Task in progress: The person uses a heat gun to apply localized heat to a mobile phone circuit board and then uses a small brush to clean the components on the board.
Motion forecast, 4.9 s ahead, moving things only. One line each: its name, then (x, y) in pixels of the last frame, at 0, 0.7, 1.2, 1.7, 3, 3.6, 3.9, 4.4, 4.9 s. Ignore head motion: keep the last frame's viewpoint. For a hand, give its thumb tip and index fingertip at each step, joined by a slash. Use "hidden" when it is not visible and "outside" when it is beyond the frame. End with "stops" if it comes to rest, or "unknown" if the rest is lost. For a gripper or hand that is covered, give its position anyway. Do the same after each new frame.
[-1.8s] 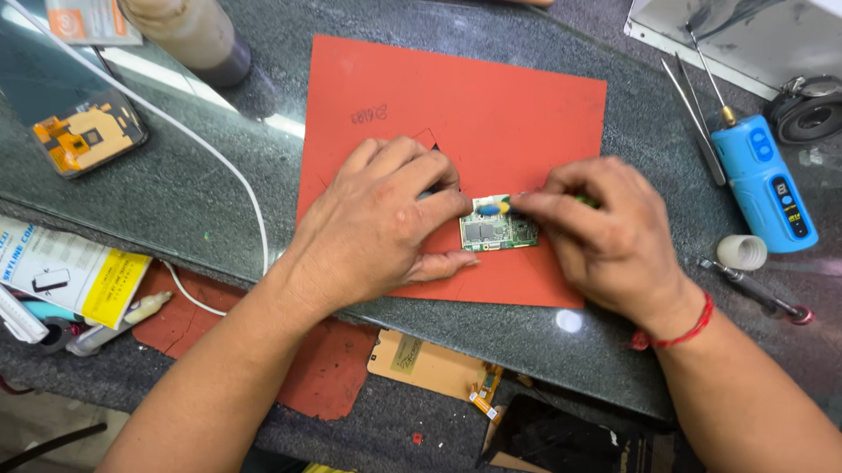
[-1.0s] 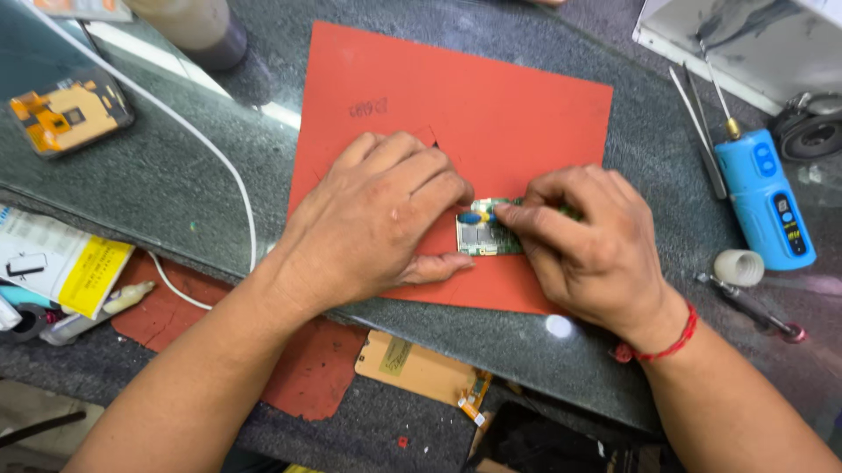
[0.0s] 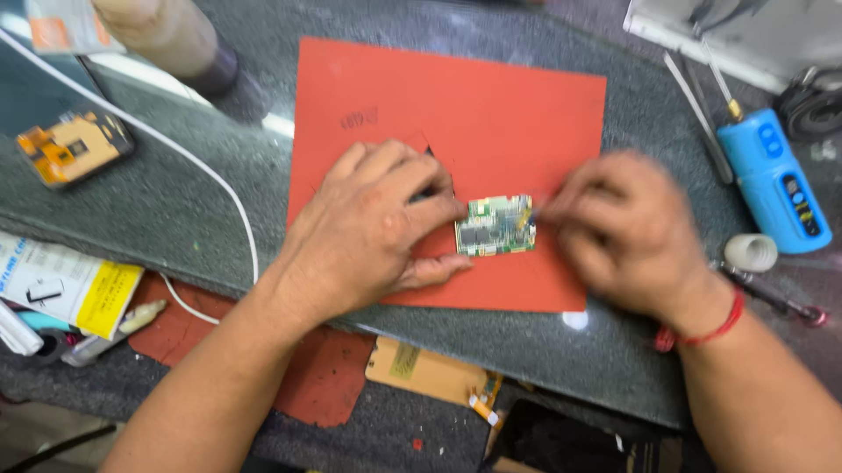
blue and yellow toothbrush: (529, 218) (495, 237) (504, 227) (533, 222) (491, 233) (494, 215) (483, 240) (494, 244) (516, 248)
right hand: (565, 219)/(553, 218) (532, 233)/(524, 230) (528, 233)/(519, 226) (547, 236)/(535, 226) (521, 232)/(511, 228) (521, 228)/(505, 218) (526, 228)/(516, 219) (548, 233)/(533, 223) (566, 232)/(552, 221)

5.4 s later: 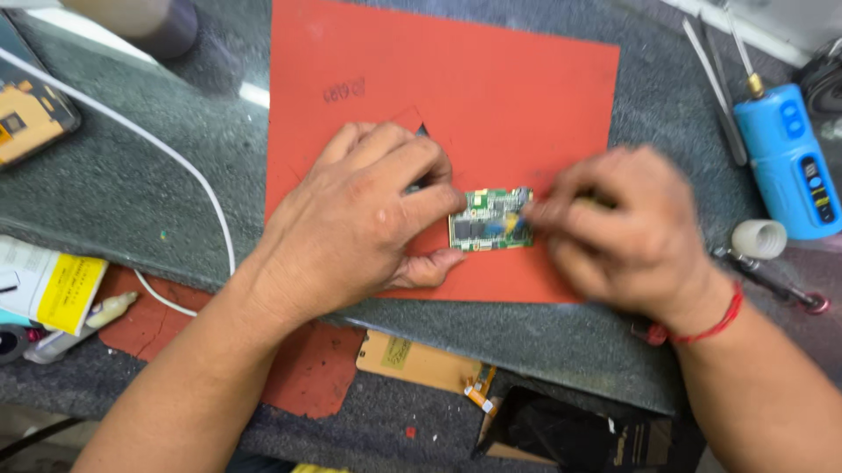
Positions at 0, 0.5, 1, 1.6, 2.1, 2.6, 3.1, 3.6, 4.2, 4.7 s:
blue and yellow toothbrush: (513, 223) (542, 211) (522, 211) (494, 222) (507, 194) (499, 191) (484, 193) (498, 205) (509, 199) (538, 194)
left hand: (451, 259)/(446, 207) (454, 256)/(452, 208) (451, 261)/(450, 208) (448, 256)/(443, 200) (447, 260)/(445, 206) (450, 258)/(449, 197) (447, 257)/(423, 214) (444, 261)/(416, 227) (444, 258)/(437, 200) (453, 262)/(447, 207)
right hand: (555, 222)/(536, 216) (562, 226)/(547, 214) (538, 231)/(523, 219) (527, 224)/(513, 218) (529, 214)/(513, 205) (521, 211)/(510, 205) (526, 199)/(515, 189) (538, 212)/(523, 202) (532, 220)/(521, 211) (560, 212)/(546, 202)

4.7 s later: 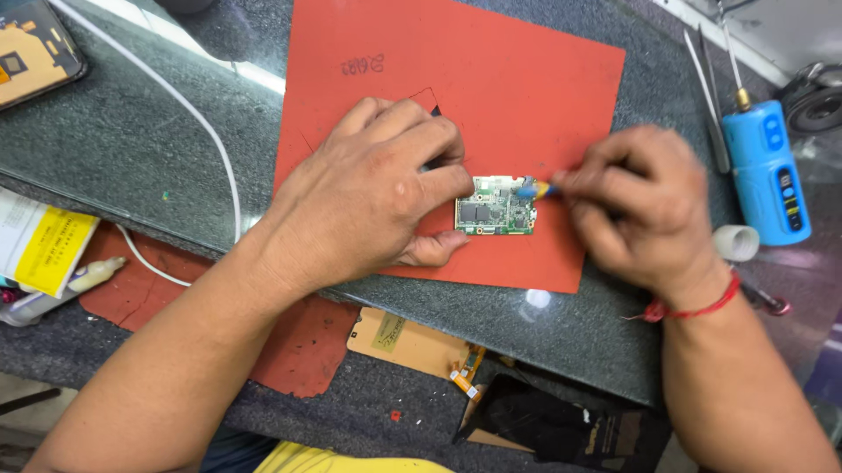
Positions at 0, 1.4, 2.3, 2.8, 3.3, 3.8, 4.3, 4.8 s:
blue and yellow toothbrush: (542, 191) (546, 182) (514, 211) (504, 209) (497, 229) (497, 224) (502, 219) (487, 232)
left hand: (459, 248)/(458, 194) (458, 248)/(455, 198) (455, 250)/(456, 194) (455, 252)/(456, 196) (449, 253)/(454, 197) (446, 251)/(452, 195) (448, 251)/(450, 197) (440, 259)/(450, 198)
right hand: (561, 209)/(549, 198) (565, 210)/(553, 197) (542, 219)/(530, 212) (535, 223)/(527, 213) (528, 229)/(521, 220) (525, 226)/(523, 218) (536, 224)/(527, 214) (521, 241)/(513, 231)

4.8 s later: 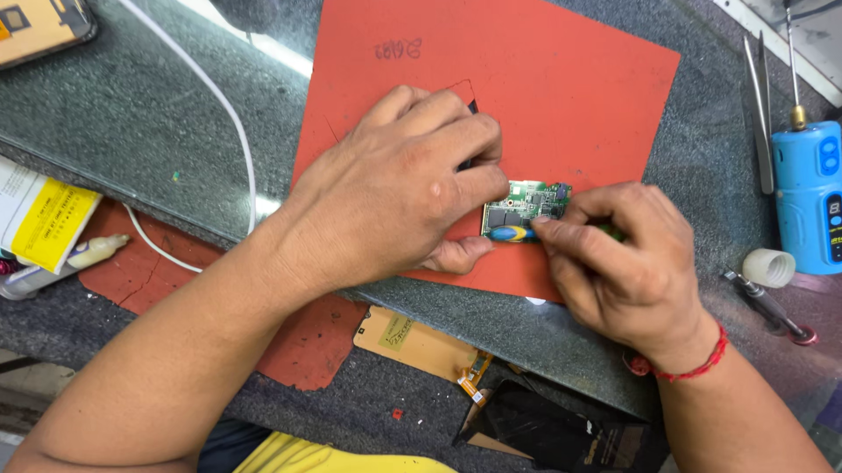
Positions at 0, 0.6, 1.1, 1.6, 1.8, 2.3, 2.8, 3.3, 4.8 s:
blue and yellow toothbrush: (520, 233) (514, 238) (535, 235) (543, 244) (548, 240) (555, 204) (528, 214) (489, 245) (540, 217)
green phone circuit board: (525, 212) (527, 213) (521, 211) (520, 217) (519, 212) (527, 222) (518, 236) (511, 233) (523, 227)
left hand: (468, 259)/(486, 195) (476, 289)/(488, 202) (468, 283)/(480, 194) (467, 282)/(478, 190) (465, 277)/(485, 189) (483, 259)/(486, 193) (475, 267)/(489, 205) (475, 268)/(478, 203) (474, 249)/(480, 183)
right hand: (556, 245)/(549, 235) (564, 247)/(551, 236) (565, 236)/(557, 232) (562, 245)/(553, 237) (575, 247)/(563, 234) (580, 224)/(561, 205) (568, 234)/(551, 222) (543, 248)/(533, 233) (572, 238)/(558, 218)

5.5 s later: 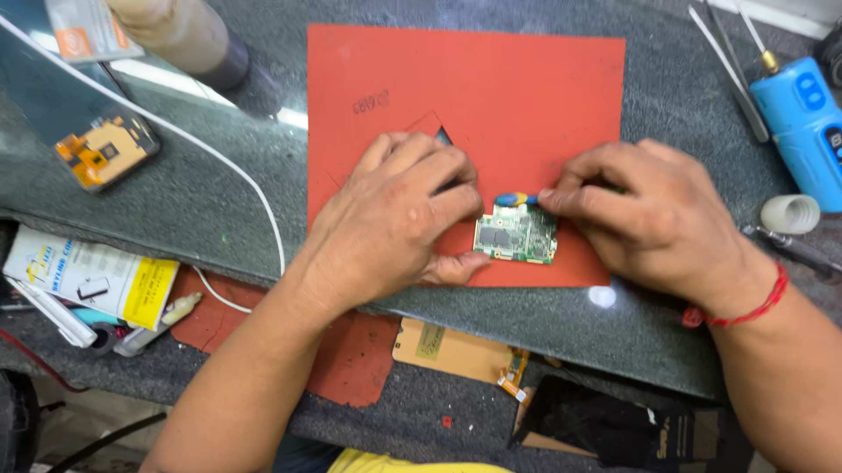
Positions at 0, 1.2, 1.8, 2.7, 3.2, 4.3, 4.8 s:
blue and yellow toothbrush: (524, 200) (517, 199) (512, 216) (504, 240) (513, 218) (511, 238) (534, 240)
right hand: (563, 214)/(550, 208) (557, 213)/(545, 211) (556, 229)/(544, 218) (559, 238)/(536, 230) (557, 238)/(537, 230) (552, 249)/(536, 242) (574, 257)/(550, 249)

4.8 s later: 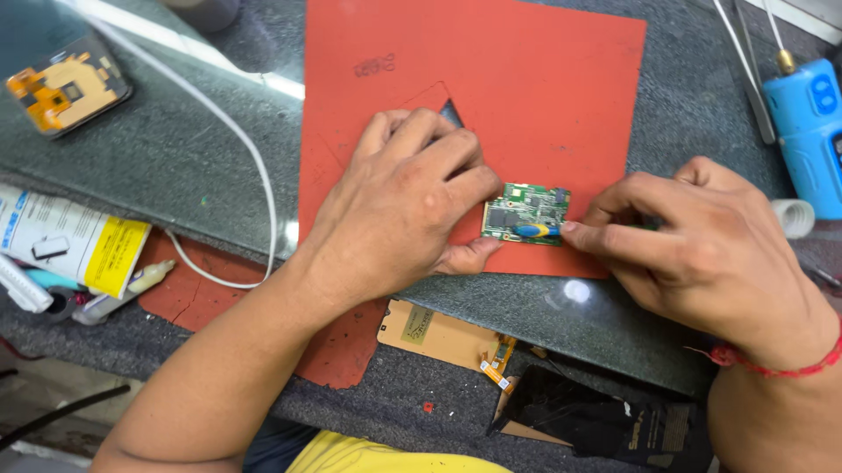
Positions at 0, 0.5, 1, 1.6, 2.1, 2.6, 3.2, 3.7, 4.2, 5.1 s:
blue and yellow toothbrush: (543, 231) (531, 220) (526, 225) (549, 212) (546, 223) (552, 241) (579, 209) (563, 210) (551, 201) (549, 190)
left hand: (491, 249)/(486, 186) (491, 252)/(483, 193) (491, 263)/(481, 198) (487, 262)/(483, 199) (488, 259)/(488, 200) (489, 256)/(485, 198) (492, 262)/(487, 203) (491, 251)/(484, 198) (490, 249)/(486, 194) (490, 247)/(484, 190)
right hand: (583, 252)/(559, 242) (587, 233)/(565, 223) (570, 222)/(558, 213) (579, 213)/(576, 202) (592, 214)/(586, 201) (601, 224)/(594, 210) (602, 225)/(595, 212) (596, 218)/(592, 205) (590, 210)/(587, 196) (582, 203)/(580, 184)

